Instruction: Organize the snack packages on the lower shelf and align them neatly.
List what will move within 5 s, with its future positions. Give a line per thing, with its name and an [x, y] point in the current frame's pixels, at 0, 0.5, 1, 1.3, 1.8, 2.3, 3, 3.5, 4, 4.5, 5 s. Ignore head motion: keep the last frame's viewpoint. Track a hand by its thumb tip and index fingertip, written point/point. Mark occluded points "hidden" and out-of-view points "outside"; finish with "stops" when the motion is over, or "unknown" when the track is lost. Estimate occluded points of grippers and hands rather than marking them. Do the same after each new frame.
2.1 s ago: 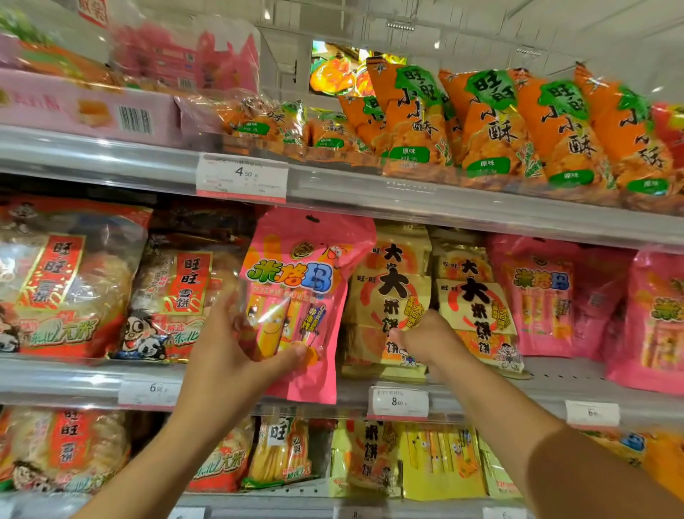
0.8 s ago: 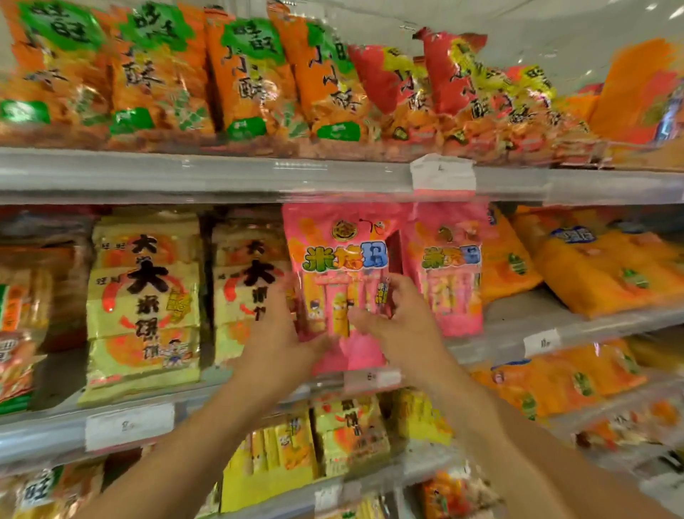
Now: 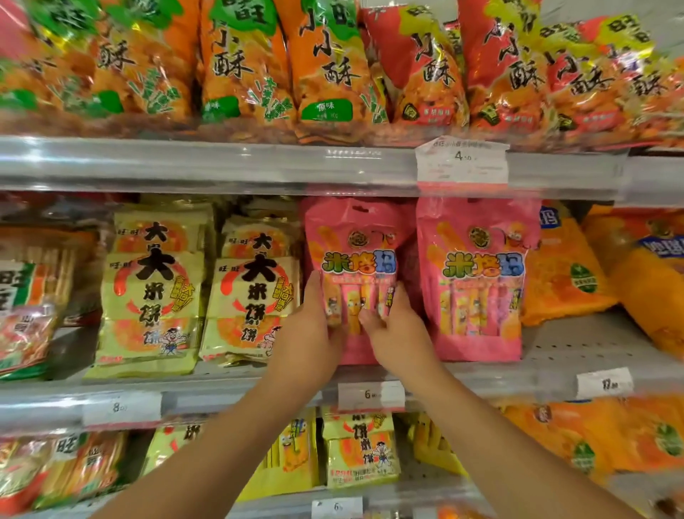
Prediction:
small senbei cracker pack: [32, 305] [32, 305] [32, 305] [32, 305] [32, 305] outside outside outside outside outside outside
left hand: [341, 326]/[317, 264] [307, 341]/[292, 288] outside outside outside outside outside outside outside outside outside
right hand: [361, 309]/[389, 277] [348, 337]/[370, 284] [35, 430]/[35, 383] [27, 440]/[44, 380] outside/[52, 304] outside outside outside outside outside outside

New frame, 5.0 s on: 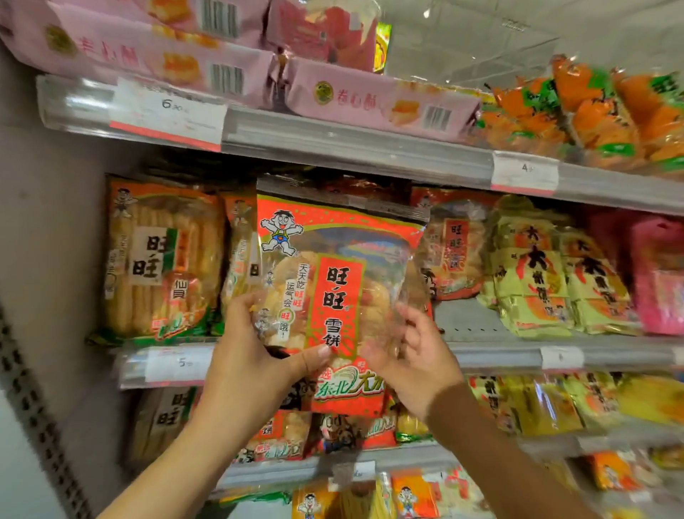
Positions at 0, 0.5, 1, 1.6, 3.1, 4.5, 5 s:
red snow cracker pack: [337, 300] [496, 282] [462, 272] [461, 284] stops
red snow cracker pack: [273, 437] [273, 437] [273, 437] [273, 437] [273, 437] [277, 457] [229, 513]
small senbei cracker pack: [411, 423] [411, 423] [411, 423] [411, 423] hidden [432, 405] [388, 447]
left hand: [331, 360]/[276, 300] [466, 306]/[458, 279] [399, 324]/[402, 307] [400, 323]/[392, 312] [253, 485]/[242, 430] [281, 493]/[250, 490] outside
right hand: [362, 354]/[383, 306] [522, 311]/[530, 280] [491, 285]/[496, 264] [453, 310]/[446, 273] [397, 417]/[394, 359] [425, 405]/[445, 391] [383, 464]/[389, 448]

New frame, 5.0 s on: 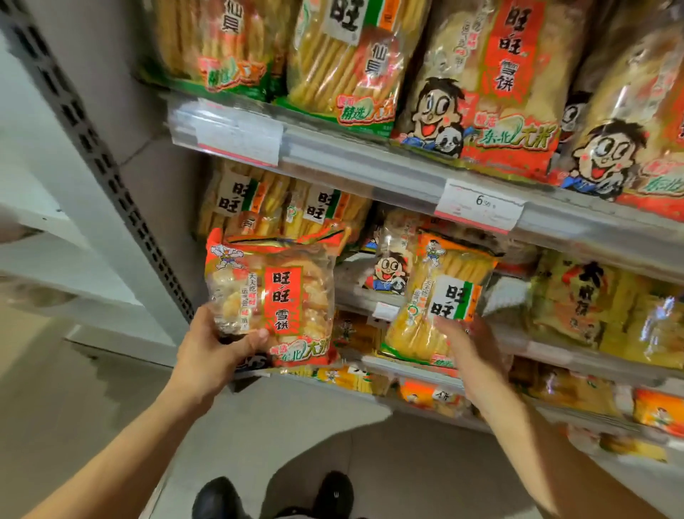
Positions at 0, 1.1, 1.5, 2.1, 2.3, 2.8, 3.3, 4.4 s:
red snow cracker pack: [273, 300] [225, 323] [284, 337] [480, 322] [503, 291] [500, 283] [488, 290] [457, 279]
small senbei cracker pack: [440, 303] [315, 221] [307, 234] stops
left hand: [270, 336]/[240, 310] [198, 359]/[183, 329] [256, 371]/[245, 332] [464, 353]/[438, 295] [496, 311]/[478, 271] [492, 278]/[481, 265] [474, 307]/[470, 258] [564, 388]/[561, 366]
right hand: [430, 315]/[439, 306] [303, 248]/[320, 235] [354, 320]/[349, 315] [502, 346]/[526, 330] [533, 303]/[547, 289] [529, 269]/[531, 275] [519, 279]/[524, 281] [611, 371]/[602, 359]

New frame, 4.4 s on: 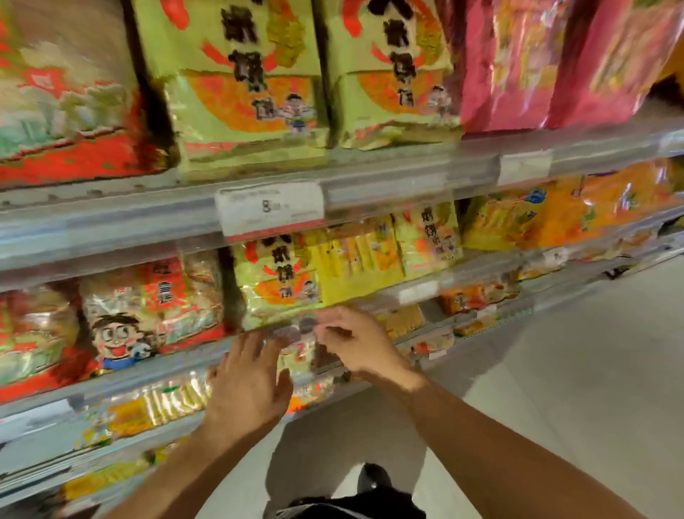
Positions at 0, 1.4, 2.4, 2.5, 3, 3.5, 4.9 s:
yellow snack stick bag: [355, 257] [338, 267] [227, 337] [224, 340] [244, 336] [370, 308] [426, 234]
pale green rice cracker pack: [430, 238] [430, 237] [360, 250] [359, 249] [359, 251] hidden [358, 250]
left hand: [280, 381]/[274, 355] [345, 285]/[302, 274] [254, 393]/[193, 386] [250, 393]/[191, 393] [262, 388]/[210, 385] [366, 363]/[321, 326] [456, 283]/[427, 248]
right hand: [319, 332]/[313, 321] [427, 238]/[434, 232] [369, 258]/[383, 254] [370, 256]/[385, 249] [364, 259]/[387, 248] [397, 326]/[397, 306] [438, 224]/[440, 214]

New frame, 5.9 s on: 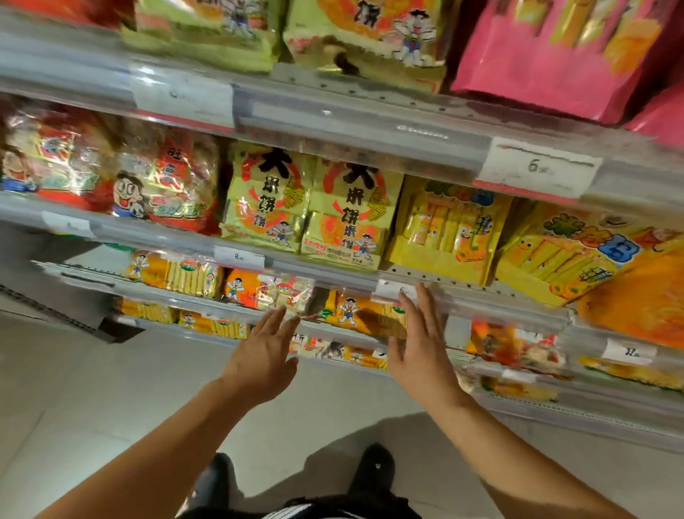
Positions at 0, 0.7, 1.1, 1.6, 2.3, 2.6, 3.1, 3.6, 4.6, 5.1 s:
large orange snow cracker bag: [269, 291] [269, 291] [269, 291] [269, 291] [269, 291] [268, 276] [258, 292] [262, 350] outside hidden
left hand: [299, 351]/[298, 306] [163, 264]/[162, 212] [171, 273]/[174, 220] [183, 256]/[178, 218] [182, 245]/[174, 217] [180, 245]/[174, 219] [184, 248]/[178, 221] [248, 318]/[248, 290] outside outside
right hand: [395, 336]/[400, 293] [284, 303]/[299, 243] [298, 309]/[309, 251] [309, 287]/[313, 248] [294, 292]/[320, 277] [288, 279]/[329, 276] [287, 280]/[306, 281] [293, 353]/[311, 336] outside outside

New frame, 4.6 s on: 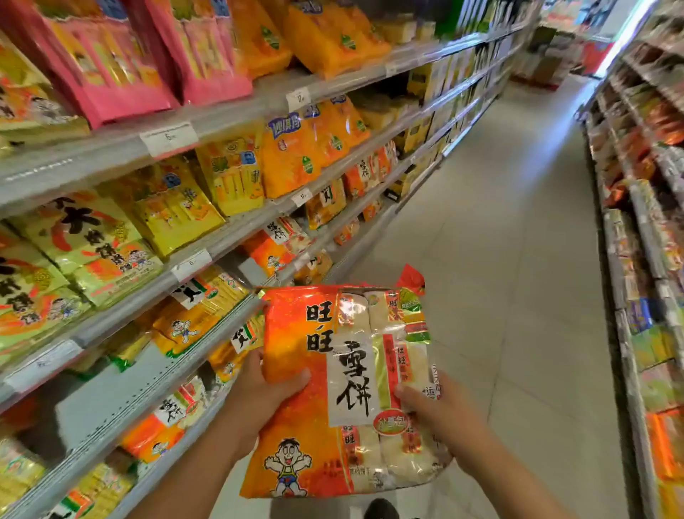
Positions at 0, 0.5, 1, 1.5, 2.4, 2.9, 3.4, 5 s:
large orange snow cracker bag: [344, 391] [505, 329] [504, 250] [464, 173] [405, 178] [396, 192] [397, 186] [374, 185]
large orange senbei bag: [326, 201] [326, 201] [326, 201] [326, 201] [326, 201] [333, 204] [340, 206] [397, 271]
left hand: [310, 374]/[285, 349] [455, 328]/[418, 307] [461, 262]/[431, 252] [438, 188]/[419, 184] [336, 201]/[323, 202] unknown
right hand: [389, 387]/[393, 380] [508, 355]/[504, 348] [508, 268]/[506, 271] [477, 189]/[475, 199] [413, 187]/[408, 188] [409, 201]/[402, 200] [412, 196]/[405, 201] [369, 188]/[361, 191]

